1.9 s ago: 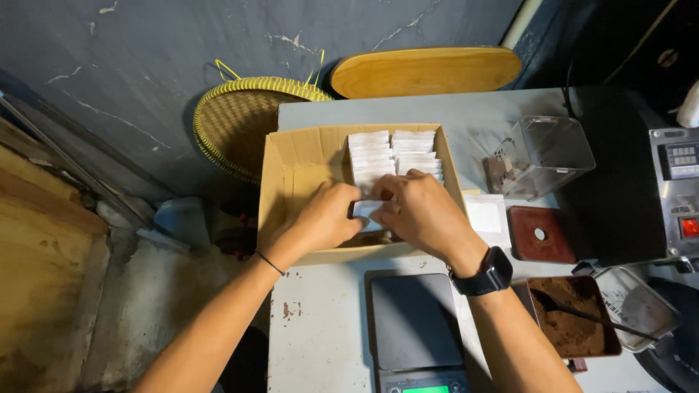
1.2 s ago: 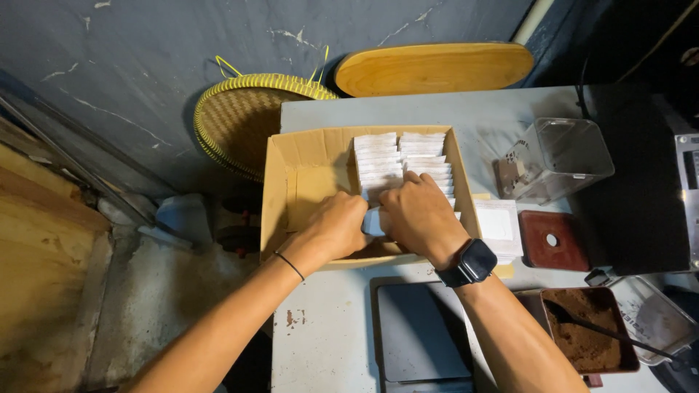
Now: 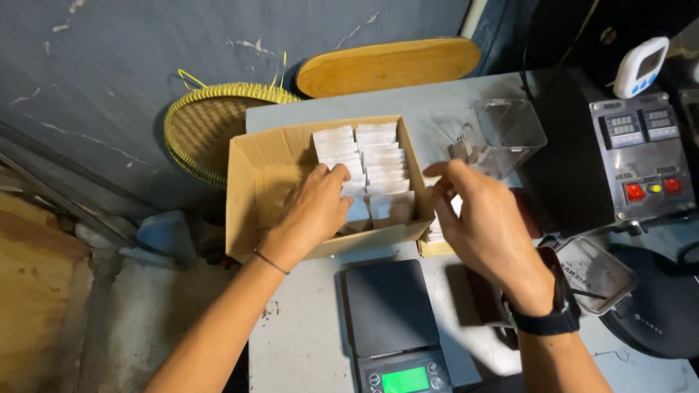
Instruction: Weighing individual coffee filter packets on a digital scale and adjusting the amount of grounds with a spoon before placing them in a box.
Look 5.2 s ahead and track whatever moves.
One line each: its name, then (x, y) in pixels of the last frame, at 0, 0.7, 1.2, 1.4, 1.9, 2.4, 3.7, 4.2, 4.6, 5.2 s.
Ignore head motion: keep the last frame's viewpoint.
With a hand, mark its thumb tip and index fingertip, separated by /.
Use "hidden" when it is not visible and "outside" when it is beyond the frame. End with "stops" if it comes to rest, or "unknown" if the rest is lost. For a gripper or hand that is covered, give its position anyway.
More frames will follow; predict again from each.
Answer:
white coffee filter packet: (450, 199) (450, 199) (450, 199) (450, 199) (450, 199) (450, 199) (438, 264) (425, 298) (417, 293) (410, 286)
left hand: (346, 200)/(344, 180) (325, 197)/(326, 196) (330, 195)/(331, 194) (325, 194)/(327, 194) (338, 194)/(333, 198) (438, 227)/(439, 218) (423, 292)/(428, 284) (449, 317)/(412, 294) (423, 303)/(410, 297) (409, 296)/(408, 301)
right hand: (437, 199)/(427, 173) (356, 214)/(357, 217) (347, 218)/(367, 231) (352, 217)/(370, 230) (395, 195)/(400, 221) (427, 270)/(421, 267) (447, 265)/(441, 249) (429, 313)/(426, 285) (430, 307)/(428, 287) (421, 320)/(421, 300)

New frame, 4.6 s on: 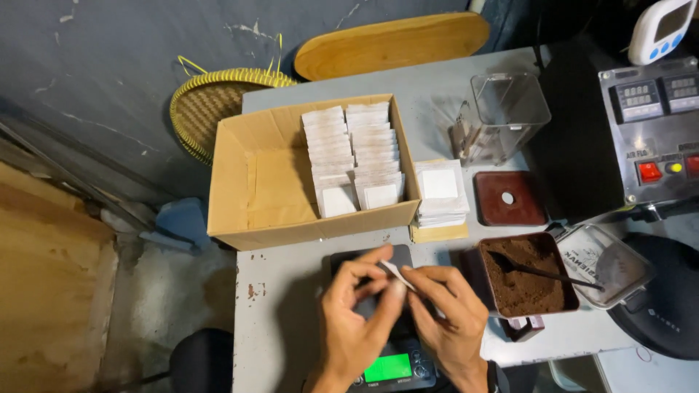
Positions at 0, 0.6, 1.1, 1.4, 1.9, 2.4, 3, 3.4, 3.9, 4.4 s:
white coffee filter packet: (398, 276) (392, 268) (397, 276) (394, 272) (399, 272) (407, 263) (409, 281) (418, 283) (444, 275) (457, 276)
black spoon: (543, 273) (543, 273) (543, 273) (543, 273) (543, 273) (543, 273) (543, 273) (543, 273) (570, 270) (567, 289)
left hand: (399, 285)/(387, 278) (389, 278)/(389, 284) (408, 288)/(400, 285) (403, 284)/(403, 282) (398, 281)/(393, 292) (415, 296)/(396, 288) (414, 283)/(418, 253) (437, 301)/(426, 257) (459, 305)/(447, 251) (466, 301)/(463, 256)
right hand: (409, 290)/(408, 269) (396, 302)/(397, 282) (416, 288)/(405, 284) (415, 290)/(406, 284) (416, 288)/(425, 289) (421, 288)/(418, 268) (409, 295)/(414, 273) (600, 324)/(645, 335) (601, 284)/(587, 278) (589, 294)/(575, 291)

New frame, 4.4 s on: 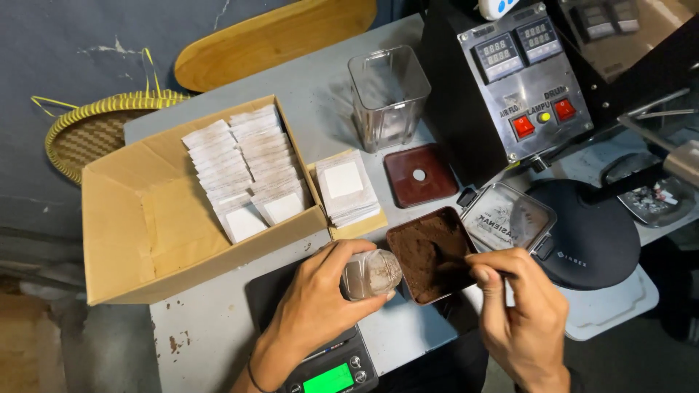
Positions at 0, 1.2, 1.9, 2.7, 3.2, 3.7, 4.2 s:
white coffee filter packet: (370, 274) (373, 271) (370, 270) (372, 269) (369, 272) (357, 279) (320, 298)
black spoon: (467, 263) (450, 262) (477, 253) (492, 249) (410, 284) (460, 246) (457, 249)
left hand: (384, 296)/(371, 252) (391, 293)/(378, 245) (384, 286)/(371, 243) (385, 288)/(374, 243) (382, 290)/(372, 243) (372, 291)/(354, 255) (341, 296)/(316, 271)
right hand: (484, 265)/(474, 264) (483, 253)/(464, 257) (512, 251)/(492, 251) (533, 241)/(511, 248) (431, 303)/(416, 285) (485, 240)/(470, 244) (500, 257)/(505, 269)

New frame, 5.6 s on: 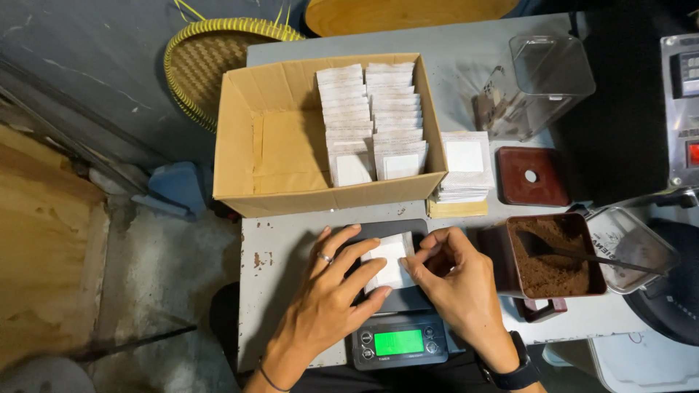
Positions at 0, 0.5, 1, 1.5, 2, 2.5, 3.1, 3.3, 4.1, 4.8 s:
white coffee filter packet: (388, 262) (390, 262) (390, 262) (412, 262) (444, 260) (482, 257) (506, 259) (504, 259) (505, 257) (496, 253)
black spoon: (584, 257) (584, 257) (584, 257) (584, 257) (584, 257) (584, 257) (614, 269) (585, 296) (586, 277) (568, 273)
left hand: (387, 285)/(379, 267) (360, 270)/(357, 252) (323, 258)/(324, 252) (395, 268)/(395, 251) (443, 283)/(442, 219) (495, 282)/(490, 233) (501, 271)/(519, 229) (506, 273)/(519, 228) (502, 271)/(520, 227) (492, 263)/(510, 225)
right hand: (406, 261)/(424, 255) (424, 250)/(437, 264) (450, 246)/(440, 251) (439, 250)/(444, 241) (453, 258)/(468, 229) (632, 276)/outside (660, 318)/(647, 307) (645, 334)/(631, 332) (645, 282)/(616, 278) (584, 306)/(574, 292)

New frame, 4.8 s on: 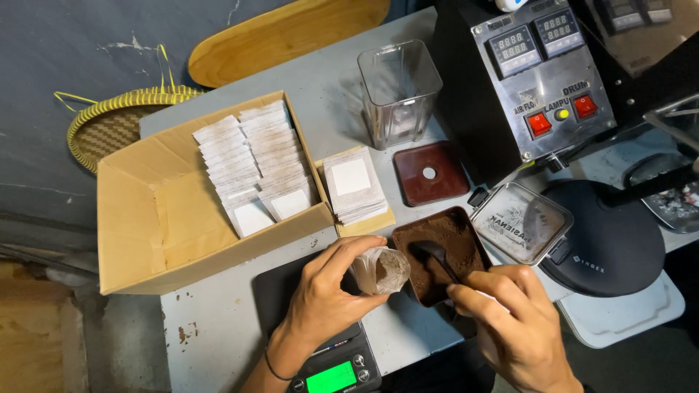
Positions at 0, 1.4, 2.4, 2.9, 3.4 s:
white coffee filter packet: (380, 271) (373, 267) (319, 295) (305, 295) (307, 297)
black spoon: (450, 272) (467, 259) (461, 254) stops
left hand: (386, 279)/(382, 242) (379, 277)/(372, 237) (318, 312)/(298, 258) (288, 326)/(280, 312) (280, 327)/(270, 306)
right hand: (465, 304)/(457, 290) (498, 276)/(485, 270) (316, 307)/(320, 255) (318, 290)/(323, 257) (324, 281)/(334, 271)

